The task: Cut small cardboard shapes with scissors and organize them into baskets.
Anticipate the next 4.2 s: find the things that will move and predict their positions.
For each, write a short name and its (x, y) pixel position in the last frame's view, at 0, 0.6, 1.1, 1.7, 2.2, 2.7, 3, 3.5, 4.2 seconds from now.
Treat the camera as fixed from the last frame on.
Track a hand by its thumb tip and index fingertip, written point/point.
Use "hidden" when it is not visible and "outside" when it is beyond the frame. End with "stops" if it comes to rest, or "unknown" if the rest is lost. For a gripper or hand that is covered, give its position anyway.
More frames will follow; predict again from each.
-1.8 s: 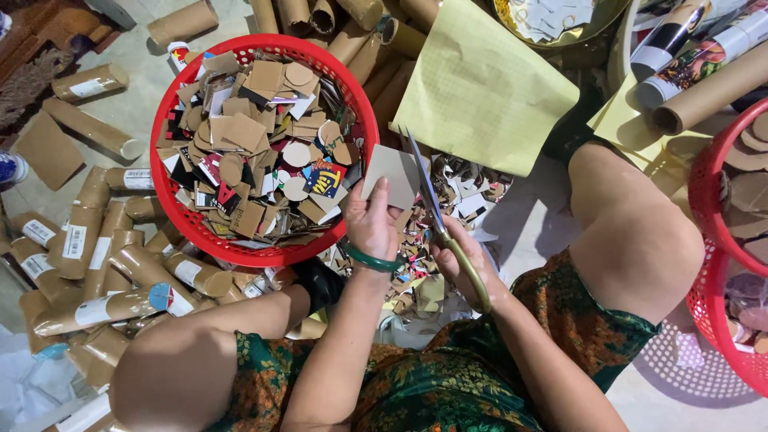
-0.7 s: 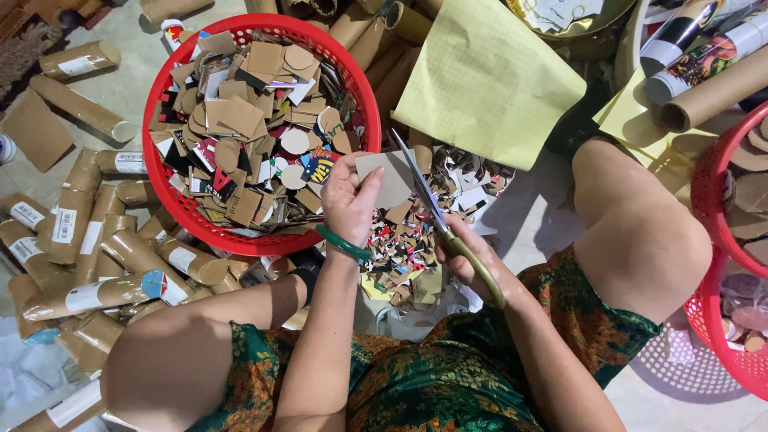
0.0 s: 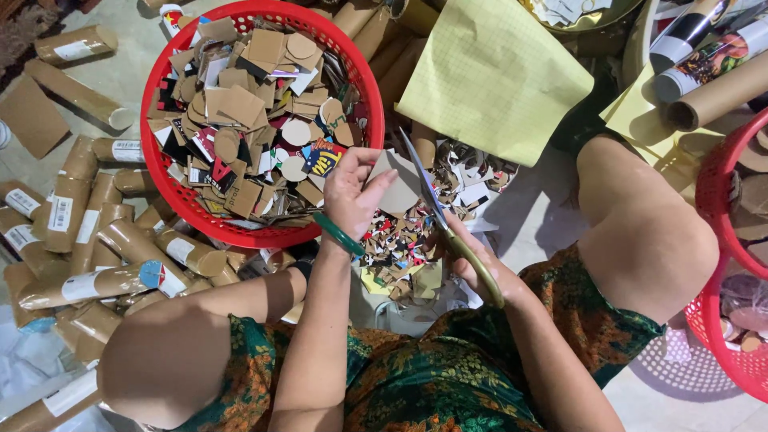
gray cardboard piece: (392, 182) (389, 186) (395, 166) (398, 177) (394, 184) (396, 185) (391, 182) (397, 187) (391, 191)
left hand: (391, 172)/(383, 155) (393, 178)/(383, 164) (401, 169)/(389, 156) (409, 184)/(405, 167) (401, 197)/(399, 168) (395, 195)/(396, 170) (386, 193)/(388, 171) (389, 194)/(393, 171) (379, 188)/(381, 171)
right hand: (461, 264)/(440, 210) (459, 271)/(432, 214) (436, 250)/(426, 221) (458, 260)/(434, 210) (457, 266)/(428, 215) (458, 267)/(439, 212) (458, 262)/(431, 217) (460, 264)/(432, 213) (461, 264)/(428, 223)

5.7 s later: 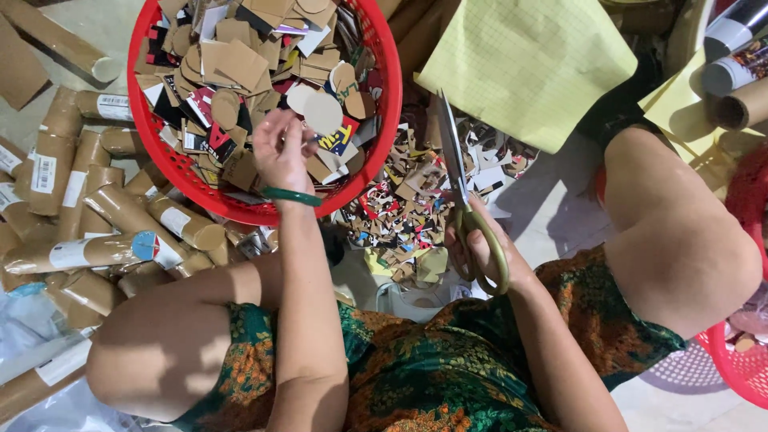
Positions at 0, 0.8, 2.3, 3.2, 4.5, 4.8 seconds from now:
large scissors with olive-gold handles: (463, 206) (447, 222) (441, 245) (443, 233) (437, 237) (434, 235)
gray cardboard piece with blue and yellow printed side: (337, 137) (350, 157) hidden hidden (343, 191) (345, 172)
left hand: (300, 121)/(287, 116) (364, 166)/(345, 149) (363, 170)/(351, 160) (317, 151)/(310, 136) (375, 176)/(379, 153) (377, 171)/(377, 162)
right hand: (474, 233)/(456, 195) (452, 263)/(444, 207) (436, 279)/(438, 226) (436, 267)/(434, 221) (438, 308)/(439, 201) (435, 296)/(418, 208)

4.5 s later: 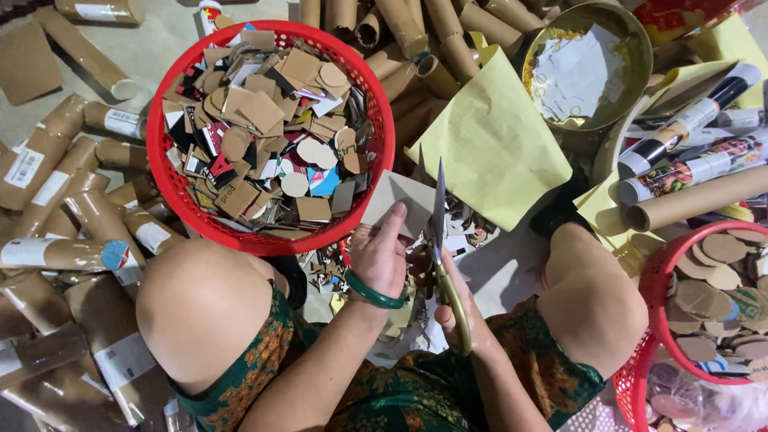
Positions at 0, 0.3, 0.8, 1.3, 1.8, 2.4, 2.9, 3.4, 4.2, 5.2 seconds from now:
gray cardboard piece with blue and yellow printed side: (401, 204) (395, 201) (390, 200) (390, 208) (396, 209) (396, 206) (393, 215) (388, 224) (409, 209) (402, 222)
left hand: (398, 208)/(401, 192) (395, 207)/(393, 201) (395, 201)/(400, 193) (394, 205)/(391, 197) (398, 203)/(392, 195) (401, 202)/(386, 179) (400, 203)/(392, 188) (398, 211)/(392, 198) (418, 214)/(413, 205) (412, 228)/(413, 210)
right hand: (442, 316)/(438, 239) (441, 305)/(419, 243) (453, 304)/(418, 239) (454, 305)/(430, 239) (452, 307)/(421, 240) (462, 307)/(431, 235) (467, 309)/(430, 250) (470, 309)/(421, 250) (466, 307)/(441, 243) (477, 304)/(424, 257)

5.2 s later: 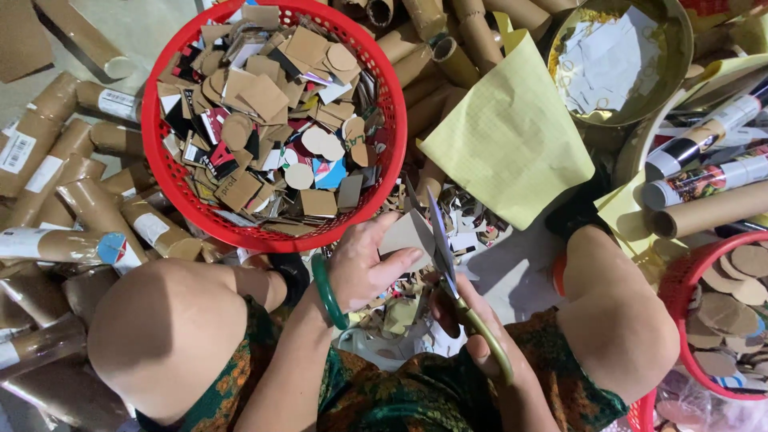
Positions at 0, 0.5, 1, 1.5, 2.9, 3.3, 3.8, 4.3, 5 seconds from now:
large scissors with olive-gold handles: (456, 296) (456, 290) (456, 288) (452, 290) (483, 271) (467, 281) (477, 281) (496, 298) (485, 307)
gray cardboard piece with blue and yellow printed side: (407, 241) (408, 239) (408, 237) (406, 240) (346, 185) (311, 154) stops
gray cardboard piece with red printed side: hidden hidden hidden hidden hidden hidden (353, 165) (439, 214) (446, 231)
left hand: (418, 251)/(420, 229) (411, 244)/(412, 221) (410, 240)/(407, 206) (403, 242)/(400, 218) (322, 182)/(316, 181) (373, 212)/(365, 197) (350, 179)/(336, 158) (420, 232)/(437, 216) (451, 252)/(447, 221)
right hand: (485, 346)/(429, 275) (484, 349)/(430, 268) (482, 343)/(435, 261) (478, 347)/(440, 263) (512, 312)/(462, 260) (482, 312)/(444, 276) (492, 332)/(459, 269) (529, 361)/(474, 258) (503, 386)/(472, 264)

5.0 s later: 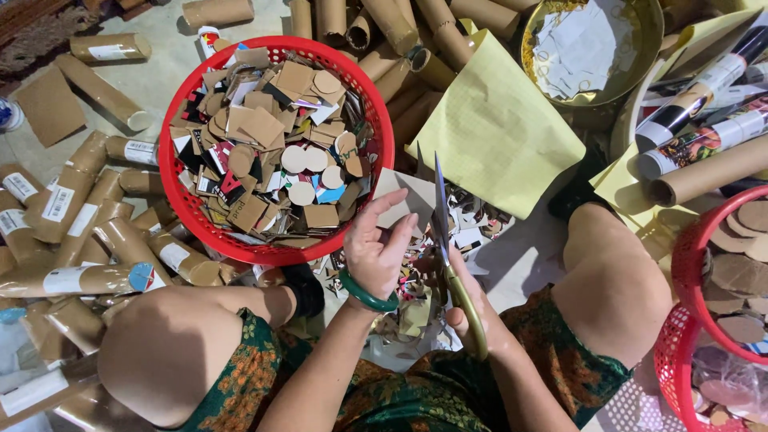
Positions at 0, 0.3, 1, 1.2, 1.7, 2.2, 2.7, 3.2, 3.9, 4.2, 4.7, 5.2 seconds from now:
gray cardboard piece with red printed side: (404, 200) (401, 199) (395, 194) (391, 192) (397, 195) (403, 196) (395, 204) (390, 215) (386, 224) (375, 221) (379, 221) (392, 212)
left hand: (412, 219)/(404, 192) (411, 216)/(402, 190) (390, 213)/(386, 183) (391, 206)/(362, 159) (391, 207)/(360, 159) (391, 207)/(380, 170) (386, 208)/(383, 179) (376, 206)/(378, 190) (376, 208)/(369, 196) (369, 203)/(353, 188) (377, 198)/(370, 186) (394, 213)/(385, 189)
right hand: (455, 319)/(438, 231) (462, 310)/(427, 246) (471, 306)/(426, 252) (460, 312)/(423, 247) (461, 304)/(420, 245) (466, 300)/(421, 236) (468, 303)/(425, 234) (459, 308)/(424, 238) (459, 311)/(417, 245) (455, 309)/(415, 260) (454, 306)/(412, 263) (457, 304)/(426, 235)

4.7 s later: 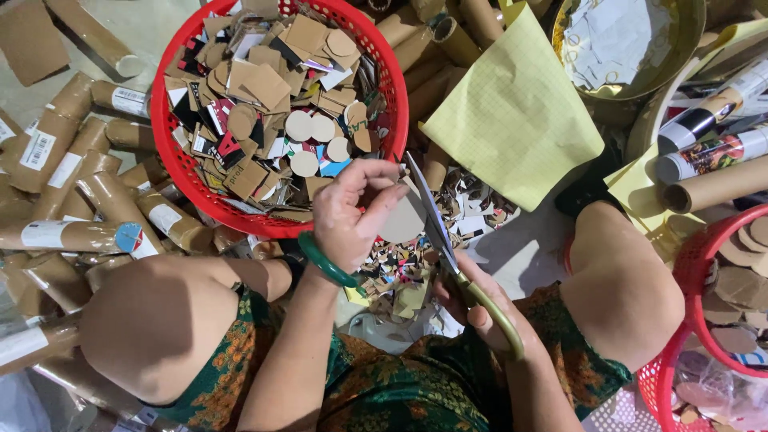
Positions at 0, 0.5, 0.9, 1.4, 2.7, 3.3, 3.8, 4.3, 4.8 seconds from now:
large scissors with olive-gold handles: (455, 270) (458, 259) (459, 263) (459, 264) (474, 247) (457, 246) (458, 249) (485, 267) (477, 270)
gray cardboard piece with red printed side: (400, 212) (415, 204) (406, 203) (401, 200) (300, 110) stops
brown cardboard square with pink side: (318, 187) (318, 187) (318, 187) (318, 187) (318, 187) (341, 190) (364, 159) (474, 233) (504, 248)
left hand: (402, 188)/(396, 174) (419, 206)/(411, 179) (407, 203)/(399, 180) (399, 194)/(390, 175) (316, 160)/(297, 145) (347, 202)/(336, 193) (349, 166)/(350, 164) (411, 201)/(404, 183) (427, 209)/(414, 179)
right hand: (482, 317)/(429, 258) (487, 317)/(448, 231) (488, 319)/(439, 238) (484, 311)/(435, 252) (494, 276)/(455, 240) (466, 271)/(441, 242) (464, 288)/(445, 241) (499, 322)/(464, 238) (494, 337)/(471, 240)

